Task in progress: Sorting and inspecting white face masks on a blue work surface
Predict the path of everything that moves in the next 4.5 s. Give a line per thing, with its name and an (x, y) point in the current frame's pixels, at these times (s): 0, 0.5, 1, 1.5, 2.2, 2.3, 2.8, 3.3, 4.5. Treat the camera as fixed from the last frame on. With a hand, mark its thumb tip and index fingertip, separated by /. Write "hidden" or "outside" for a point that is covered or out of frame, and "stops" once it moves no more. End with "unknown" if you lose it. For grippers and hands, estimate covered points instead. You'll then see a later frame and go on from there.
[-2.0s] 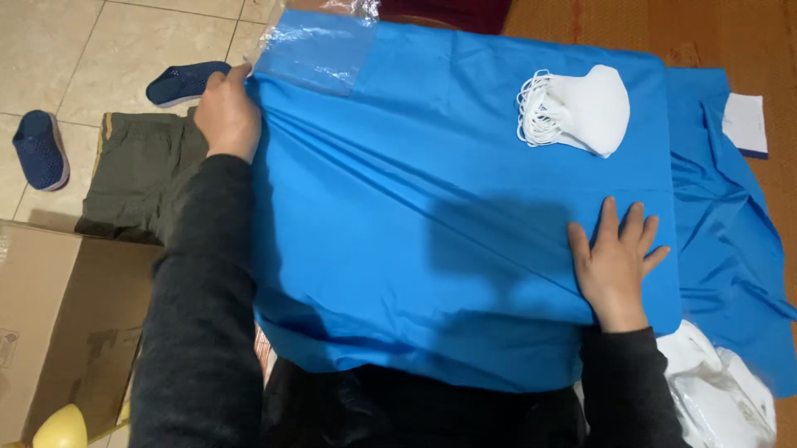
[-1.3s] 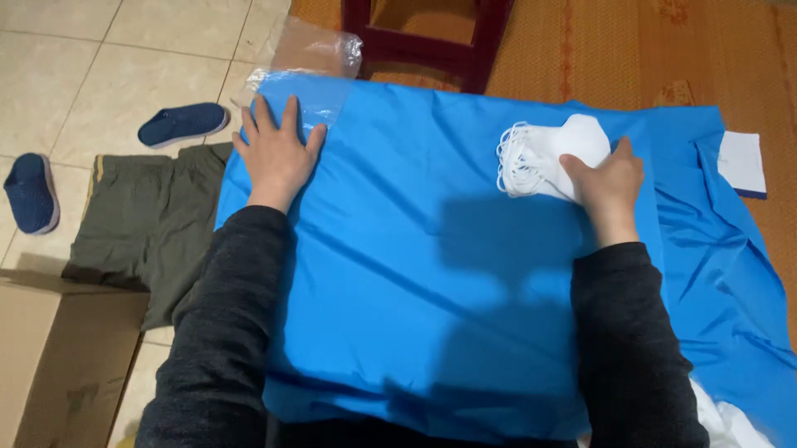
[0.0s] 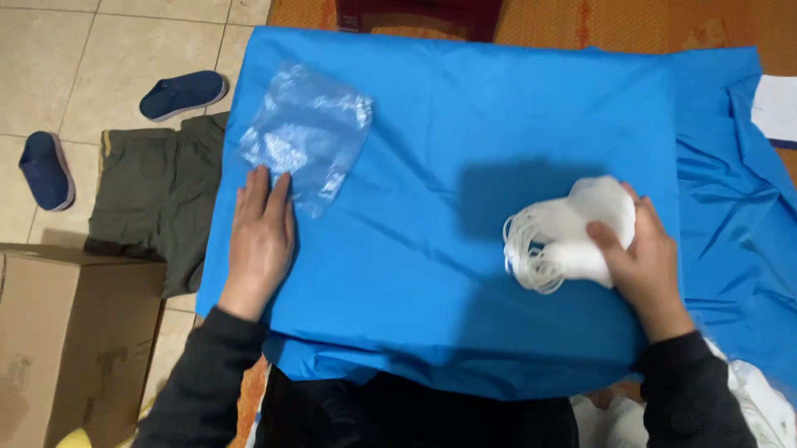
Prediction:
blue cloth: (467, 209) (455, 188) (458, 186) (460, 197) (455, 186) (457, 186) (452, 205) (460, 201) (467, 226)
clear plastic bag: (305, 137) (331, 97) (336, 64) (301, 146) (324, 97) (326, 99) (255, 165) stops
stack of white face masks: (574, 233) (569, 182) (572, 129) (562, 228) (549, 166) (551, 169) (551, 190) stops
left hand: (291, 209)/(288, 177) (294, 125)/(291, 92) (297, 81)/(288, 44) (294, 214)/(266, 173) (300, 124)/(279, 83) (301, 126)/(283, 83) (163, 284)/(173, 275) (214, 280)/(205, 261) (146, 365)/(102, 362)
right hand: (595, 227)/(621, 186) (588, 164)/(613, 147) (591, 111)/(612, 102) (584, 211)/(609, 171) (564, 141)/(590, 118) (569, 145)/(595, 108) (615, 378)/(593, 377) (590, 348)/(582, 350) unknown

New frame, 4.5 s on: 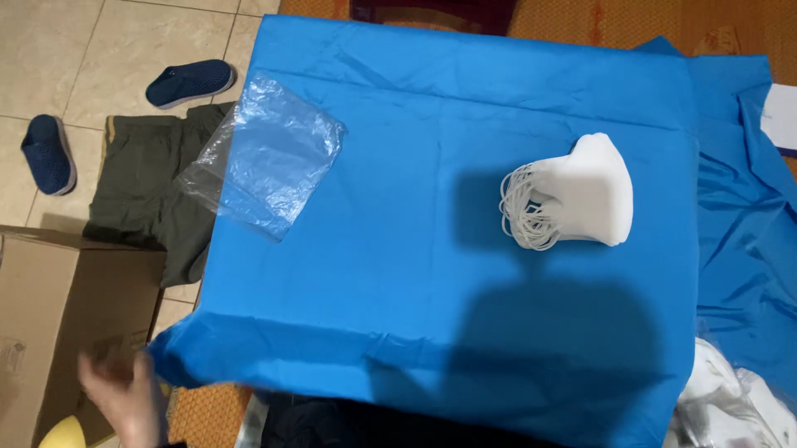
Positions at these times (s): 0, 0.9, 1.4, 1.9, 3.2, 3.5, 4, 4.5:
blue cloth: (473, 224) (471, 214) (471, 202) stops
clear plastic bag: (265, 156) (277, 106) (282, 86) (303, 118) (304, 90) stops
stack of white face masks: (573, 194) (572, 135) (578, 131) (577, 131) (641, 109) stops
white face mask: hidden hidden hidden hidden (669, 101) (588, 123) (493, 141) (487, 136)
left hand: (146, 353)/(103, 348) (353, 148)/(322, 101) (341, 119)/(316, 79) (352, 171)/(367, 130) (380, 157)/(390, 148) (418, 181)/(419, 118) (425, 160)/(429, 128) (418, 159)/(434, 139)

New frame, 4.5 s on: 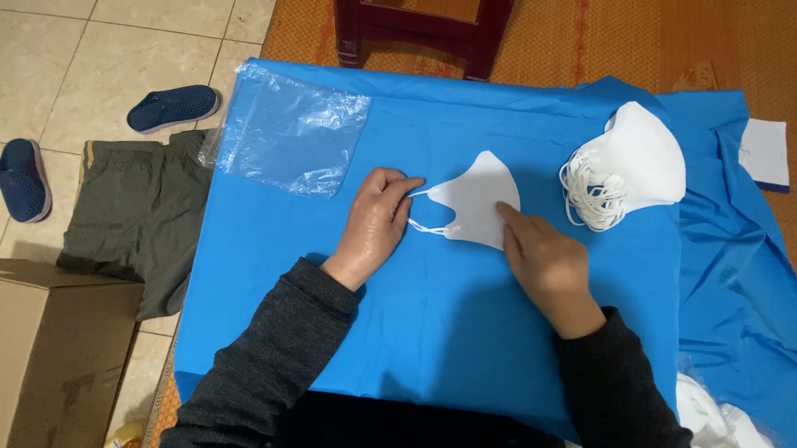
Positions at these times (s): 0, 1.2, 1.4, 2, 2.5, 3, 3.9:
white face mask: hidden (641, 150) (643, 149) (528, 207) (482, 200) (478, 202) (475, 203)
left hand: (408, 199)/(423, 181) (416, 200)/(421, 181) (416, 200)/(422, 182) (433, 235)/(430, 154) (416, 202)/(420, 165) (408, 199)/(421, 177) (412, 195)/(416, 172)
right hand: (513, 227)/(504, 207) (641, 189)/(687, 162) (646, 188)/(692, 161) (573, 253)/(582, 239) (519, 229)/(530, 188) (506, 231)/(498, 209) (645, 181)/(679, 148)

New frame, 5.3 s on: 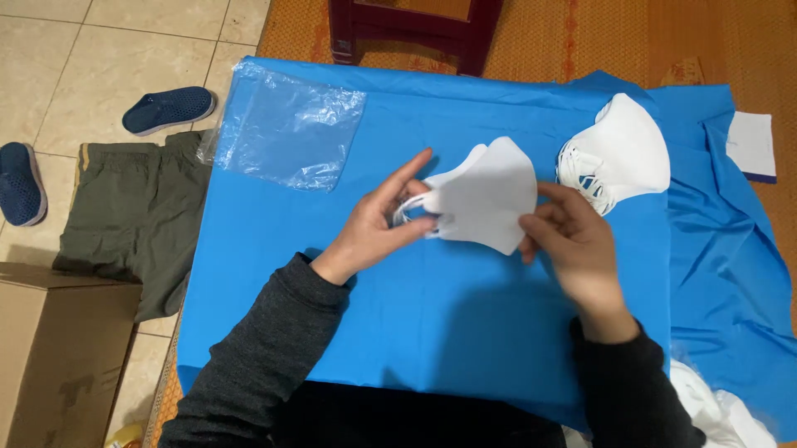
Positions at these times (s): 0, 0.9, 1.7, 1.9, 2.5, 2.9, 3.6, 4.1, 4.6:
white face mask: (487, 197) (471, 197) (466, 198) (466, 198) (466, 198) (466, 198) hidden hidden hidden
white face mask: hidden hidden (624, 141) (622, 140) (634, 135) (547, 170) (473, 196) stops
left hand: (432, 226)/(427, 154) (414, 199)/(420, 176) (411, 192)/(415, 171) (411, 192)/(415, 171) (412, 194)/(416, 172) (412, 201)/(422, 154) (408, 197)/(417, 164) (409, 202)/(420, 180) (416, 197)/(416, 170)
right hand: (529, 219)/(536, 188) (518, 213)/(511, 195) (628, 169)/(670, 135) (629, 167)/(660, 139) (652, 159)/(666, 121) (591, 204)/(623, 127) (508, 221)/(511, 184) (504, 225)/(500, 199) (636, 168)/(659, 134)

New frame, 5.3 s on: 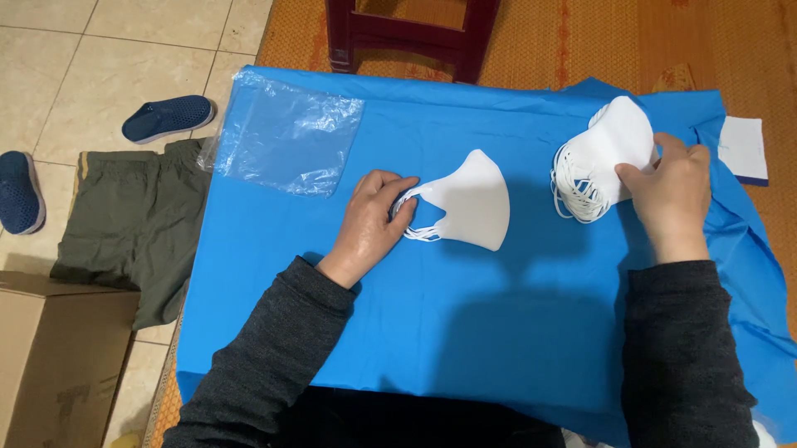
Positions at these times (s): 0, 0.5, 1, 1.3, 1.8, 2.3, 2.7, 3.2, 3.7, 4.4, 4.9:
white face mask: (619, 141) (621, 145) (611, 134) (500, 183) (471, 201) stops
white face mask: hidden hidden hidden hidden hidden hidden (619, 144) (621, 141) (620, 140) (618, 144) (635, 141)
left hand: (413, 201)/(415, 177) (413, 201)/(416, 178) (418, 203)/(420, 172) (420, 235)/(420, 152) (410, 203)/(421, 170) (415, 205)/(418, 179) stops
right hand: (621, 170)/(658, 138) (622, 170)/(661, 147) (633, 159)/(632, 156) (540, 219)/(536, 204) (506, 223)/(510, 188) (552, 206)/(553, 177) (630, 172)/(671, 141) (623, 174)/(662, 141) (626, 175)/(663, 147) (652, 171)/(653, 149) (669, 161)/(680, 159)

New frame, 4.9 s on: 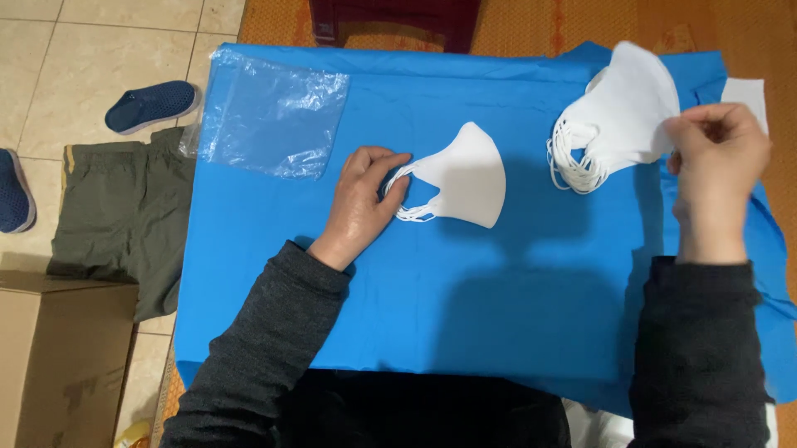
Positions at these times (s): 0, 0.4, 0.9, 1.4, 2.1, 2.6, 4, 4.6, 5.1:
white face mask: (633, 106) (496, 173) (469, 176) (460, 177) (461, 178) (461, 178) hidden hidden hidden
white face mask: hidden hidden hidden hidden (614, 115) (621, 110) (463, 178) stops
left hand: (405, 181)/(407, 157) (418, 221)/(417, 137) (400, 185)/(403, 147) (403, 189)/(406, 160) (403, 187)/(405, 159) (404, 187)/(405, 160) (398, 185)/(407, 154) (410, 192)/(407, 162) (408, 187)/(405, 154)
right hand: (668, 126)/(680, 122) (549, 198)/(571, 162) (506, 202)/(501, 175) (508, 199)/(500, 182) (627, 149)/(658, 115) (626, 147)/(667, 105) (504, 198)/(502, 168) (529, 189)/(526, 165) (636, 148)/(680, 112)

